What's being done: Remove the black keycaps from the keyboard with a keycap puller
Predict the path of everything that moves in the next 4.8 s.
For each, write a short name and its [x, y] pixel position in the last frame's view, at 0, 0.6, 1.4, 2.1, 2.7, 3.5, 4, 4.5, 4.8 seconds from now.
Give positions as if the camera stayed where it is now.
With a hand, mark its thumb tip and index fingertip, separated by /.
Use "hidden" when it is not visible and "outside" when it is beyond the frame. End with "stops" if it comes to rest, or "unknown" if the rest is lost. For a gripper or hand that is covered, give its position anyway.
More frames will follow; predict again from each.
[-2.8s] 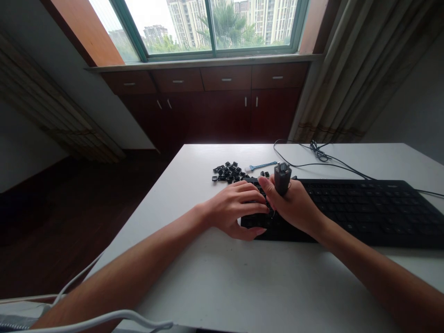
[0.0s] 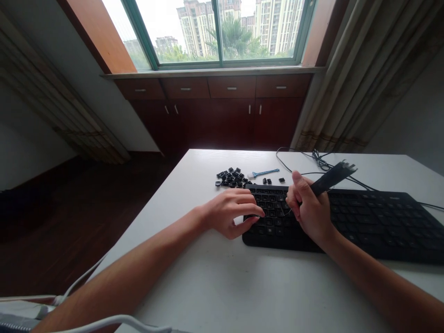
black keycap puller with wire loop: [320, 187] [318, 187] [316, 181] [321, 176] [328, 176] [335, 171] [324, 177] [319, 181] [327, 190]
left hand: [256, 221]/[266, 219] [238, 173]/[234, 172] [266, 233]/[274, 204] [259, 255]/[254, 220] [264, 224]/[261, 208] [239, 162]/[243, 153] [269, 231]/[273, 220] [269, 242]/[270, 230] [268, 242]/[259, 232]
right hand: [295, 174]/[300, 201] [293, 176]/[298, 205] [288, 173]/[299, 196] [294, 165]/[300, 189] [302, 164]/[306, 190] [309, 158]/[314, 181] [298, 166]/[304, 191] [292, 170]/[300, 195] [296, 179]/[306, 205]

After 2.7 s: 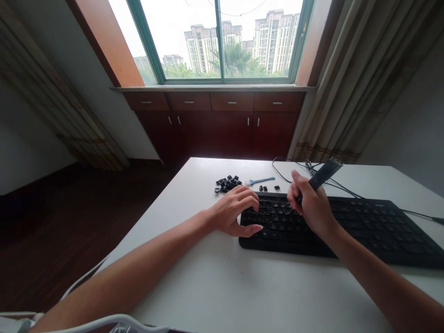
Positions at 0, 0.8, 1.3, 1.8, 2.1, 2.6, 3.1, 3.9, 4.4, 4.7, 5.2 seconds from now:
black keycap puller with wire loop: [316, 182] [322, 178] [313, 183] [308, 186] [314, 194] [298, 207] [287, 206] [270, 210] [272, 213] [281, 205] [293, 195]
left hand: [260, 228]/[257, 212] [237, 170]/[241, 162] [265, 234]/[268, 223] [265, 244]/[266, 232] [263, 244]/[255, 235] [267, 243]/[258, 236] [270, 242]/[259, 236] [265, 254]/[256, 242] [270, 254]/[266, 247] [271, 255]/[271, 246] [259, 237]/[269, 238]
right hand: [293, 171]/[298, 195] [299, 167]/[305, 187] [290, 174]/[296, 196] [284, 177]/[292, 199] [288, 185]/[297, 208] [270, 201]/[279, 227] [265, 202]/[275, 225] [250, 209]/[263, 220] [249, 210]/[269, 226] [259, 199]/[272, 223] [272, 188]/[279, 212]

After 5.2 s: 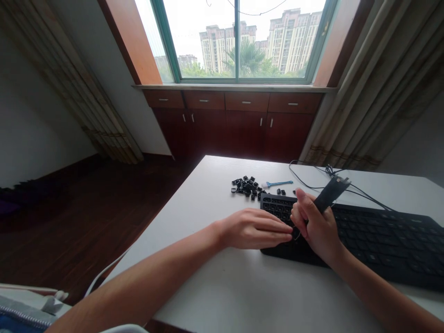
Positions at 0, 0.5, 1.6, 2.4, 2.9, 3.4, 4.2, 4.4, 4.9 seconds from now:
black keycap puller with wire loop: [323, 202] [330, 200] [325, 197] [322, 200] [319, 201] [316, 206] [317, 208] [323, 206] [332, 197]
black keycap: [291, 235] [251, 185] hidden hidden hidden hidden hidden hidden hidden
left hand: [281, 243]/[292, 246] [250, 186]/[256, 184] [282, 239]/[291, 230] [289, 254]/[301, 239] [289, 251]/[302, 237] [291, 250]/[301, 237] [291, 253]/[304, 243] [290, 253]/[306, 244] [292, 239]/[298, 224]
right hand: [298, 192]/[304, 219] [306, 190]/[314, 217] [303, 187]/[312, 213] [298, 191]/[316, 224] [297, 193]/[312, 226] [295, 199]/[308, 225] [293, 200]/[305, 226] [298, 195]/[309, 223] [309, 185]/[316, 214]

